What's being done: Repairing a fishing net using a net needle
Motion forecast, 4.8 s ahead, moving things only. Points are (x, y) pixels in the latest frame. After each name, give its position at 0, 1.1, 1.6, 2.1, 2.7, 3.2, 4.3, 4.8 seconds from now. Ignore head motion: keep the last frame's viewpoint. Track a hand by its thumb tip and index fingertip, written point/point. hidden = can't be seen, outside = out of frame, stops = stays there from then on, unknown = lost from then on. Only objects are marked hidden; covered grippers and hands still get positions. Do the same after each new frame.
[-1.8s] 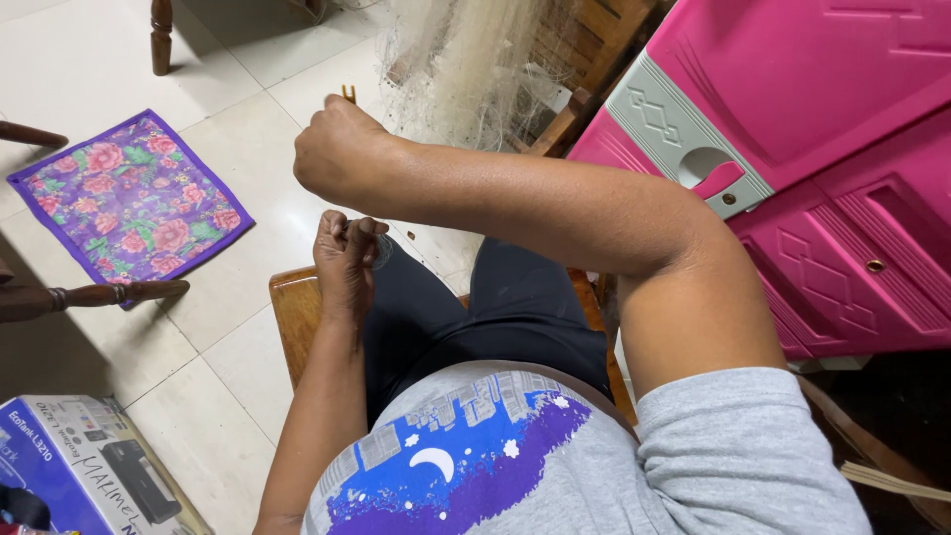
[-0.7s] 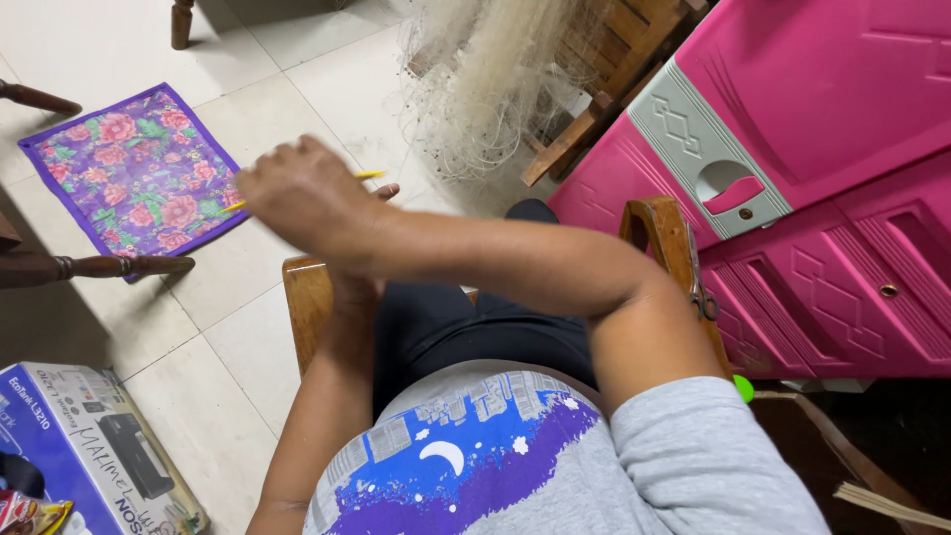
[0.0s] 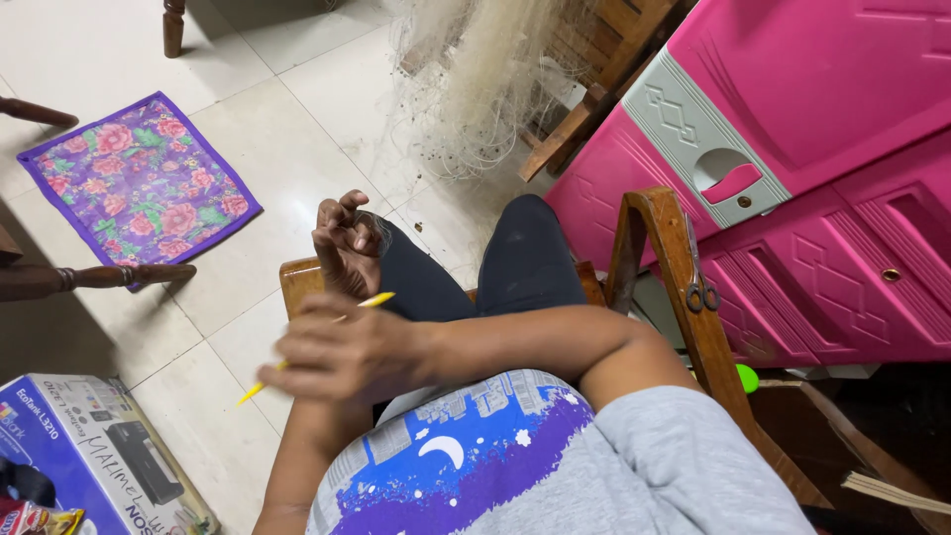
yellow net needle: (315, 342) (406, 239) (403, 243) (381, 294) (475, 270) (469, 273) (417, 311) (428, 303)
left hand: (314, 228)/(335, 224) (361, 235)/(364, 228) (347, 227)/(382, 224) (391, 224)/(385, 226) (389, 207)/(378, 231) (392, 226)/(371, 231) (389, 241)/(365, 227) (394, 232)/(367, 206)
right hand: (281, 370)/(261, 375) (414, 246)/(405, 237) (396, 243)/(388, 222) (360, 363)/(360, 357) (421, 261)/(392, 244) (446, 267)/(455, 218) (369, 305)/(342, 265) (371, 315)/(350, 288)

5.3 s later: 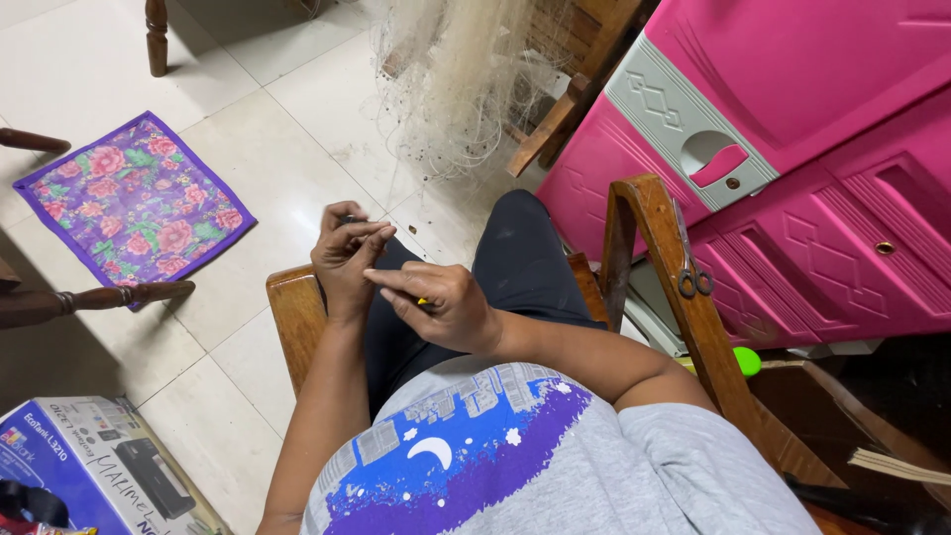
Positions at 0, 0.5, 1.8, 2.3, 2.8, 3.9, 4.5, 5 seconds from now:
yellow net needle: (423, 300) (418, 307) (480, 238) (474, 243) (462, 247) (471, 219) (462, 219) (439, 224)
left hand: (390, 228)/(382, 225) (410, 235)/(404, 231) (359, 269)/(364, 219) (401, 249)/(400, 230) (411, 234)/(406, 237) (383, 221)/(399, 241) (386, 221)/(403, 239) (389, 226)/(404, 241)
right hand: (388, 290)/(365, 274) (383, 299)/(362, 281) (444, 239)/(435, 231) (428, 248)/(419, 242) (425, 248)/(415, 246) (439, 214)/(424, 187) (421, 220)/(395, 191) (407, 226)/(400, 189)

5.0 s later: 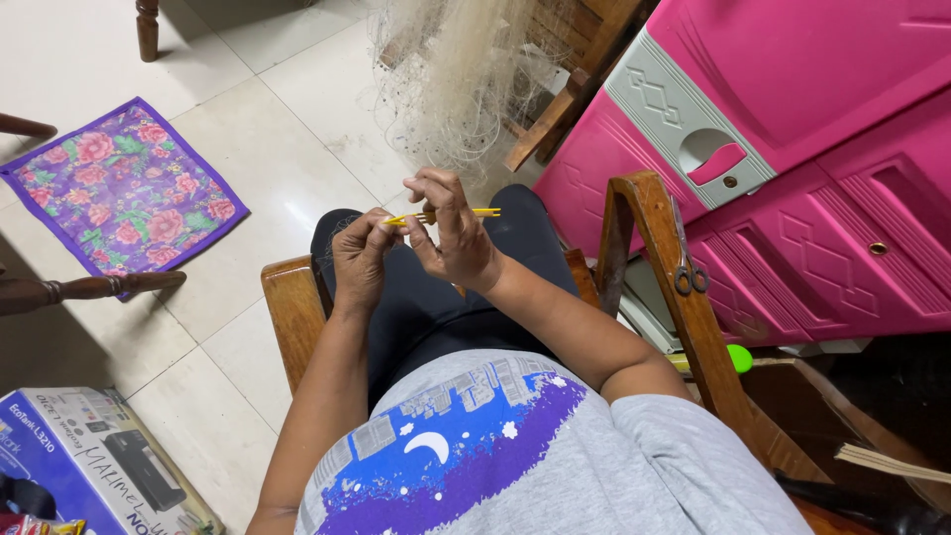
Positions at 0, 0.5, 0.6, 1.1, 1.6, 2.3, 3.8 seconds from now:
yellow net needle: (441, 217) (417, 215) (398, 225) (427, 236) (463, 275) (443, 278) (392, 241)
right hand: (409, 219)/(403, 180) (382, 226)/(377, 217) (374, 249)/(367, 253) (420, 242)/(412, 228) (412, 280)/(410, 280) (420, 289)/(387, 256) (383, 248)/(377, 240)

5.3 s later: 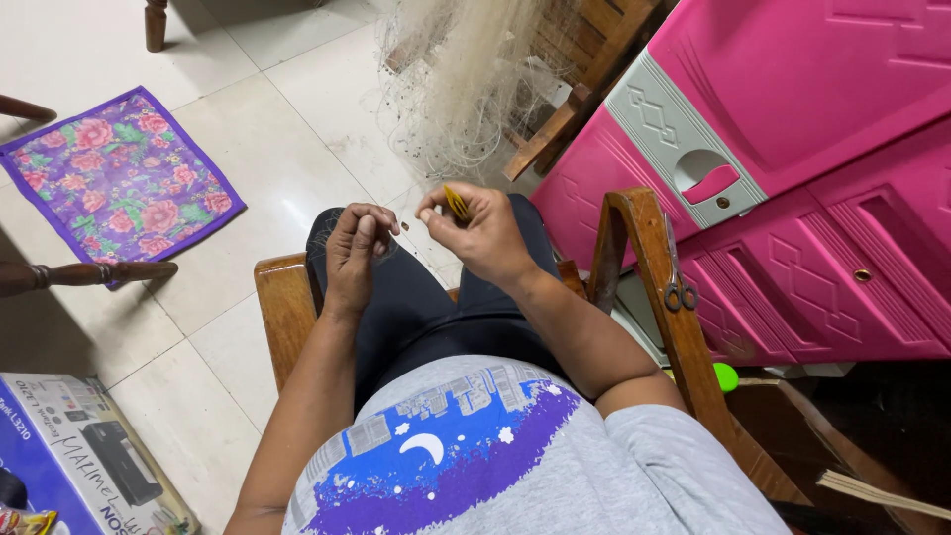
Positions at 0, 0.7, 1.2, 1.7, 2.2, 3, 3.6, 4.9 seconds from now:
yellow net needle: (456, 205) (431, 235) (426, 236) (434, 207) (435, 200) (359, 168) (367, 184) (383, 165)
translucent white fishing net: (467, 86) (477, 30) (470, 36) (466, 57) (463, 58) (460, 52) stops
left hand: (368, 216)/(389, 223) (328, 196)/(338, 202) (329, 209)/(334, 211) (300, 215)/(322, 226) (294, 224)/(310, 208) (299, 222)/(317, 201) (309, 215)/(328, 219) (361, 220)/(369, 216)
right hand: (424, 217)/(419, 212) (419, 233)/(413, 233) (417, 235)/(411, 235) (428, 209)/(425, 205) (424, 206)/(417, 200) (332, 187)/(342, 202) (357, 240)/(359, 237) (372, 204)/(372, 210)

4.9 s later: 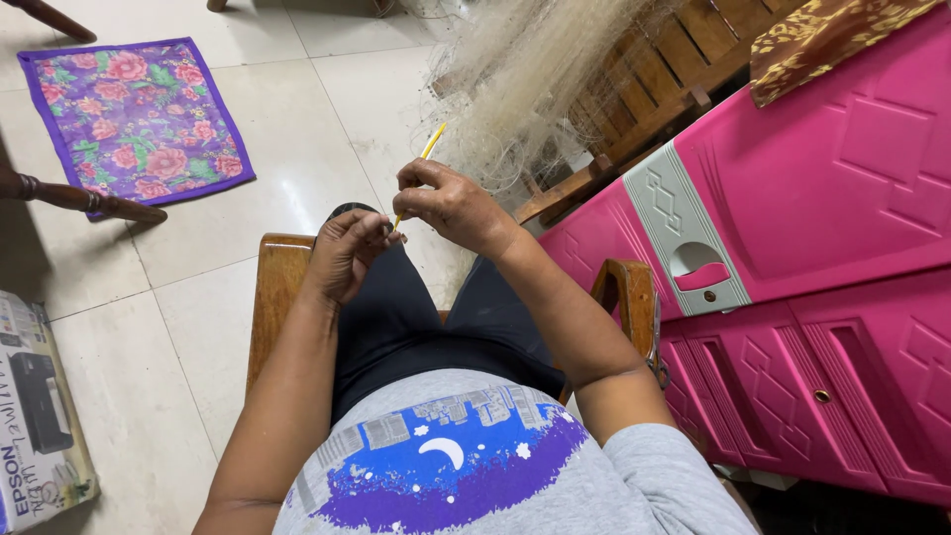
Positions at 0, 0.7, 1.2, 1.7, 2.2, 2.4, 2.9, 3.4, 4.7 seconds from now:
yellow net needle: (418, 174) (403, 182) (403, 183) (393, 192) (326, 202) (323, 153) (309, 130) (334, 114) (425, 217)
translucent white fishing net: (516, 92) (516, 92) (517, 97) (517, 98) (514, 99) (516, 98) (516, 108) (513, 107) (507, 117)
left hand: (379, 219)/(387, 217) (348, 208)/(352, 223) (320, 201)/(333, 233) (311, 211)/(328, 194) (301, 206)/(301, 178) (298, 203)/(293, 183) (355, 212)/(343, 185) (370, 210)/(341, 186) (377, 208)/(353, 181)
right hand: (397, 207)/(395, 212) (384, 208)/(382, 213) (385, 207)/(384, 214) (373, 214)/(370, 215) (323, 195)/(314, 198) (318, 135)/(303, 136) (317, 138)/(314, 128) (341, 127)/(336, 115) (395, 206)/(393, 205)

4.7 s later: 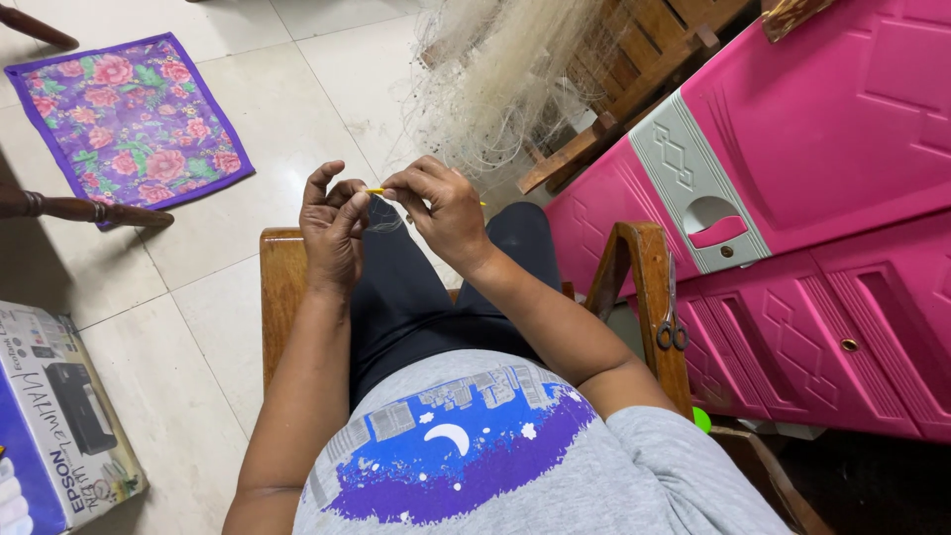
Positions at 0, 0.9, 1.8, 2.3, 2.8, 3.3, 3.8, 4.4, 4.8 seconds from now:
yellow net needle: (416, 196) (394, 193) (424, 249) (467, 236) (456, 255) (460, 259) (486, 241) stops
translucent white fishing net: (493, 80) (492, 83) (492, 89) (497, 93) (497, 99) stops
left hand: (367, 192)/(340, 166) (380, 203)/(360, 171) (380, 200)/(358, 168) (417, 226)/(397, 177) (417, 233)/(406, 188) (426, 242)/(423, 196) (420, 231)/(409, 194) (420, 231)/(412, 193) (410, 225)/(403, 188)
right hand: (383, 189)/(381, 188) (376, 201)/(375, 184) (424, 257)/(413, 247) (438, 234)/(427, 229) (433, 259)/(424, 254) (437, 260)/(425, 255) (463, 235)/(453, 234) stops

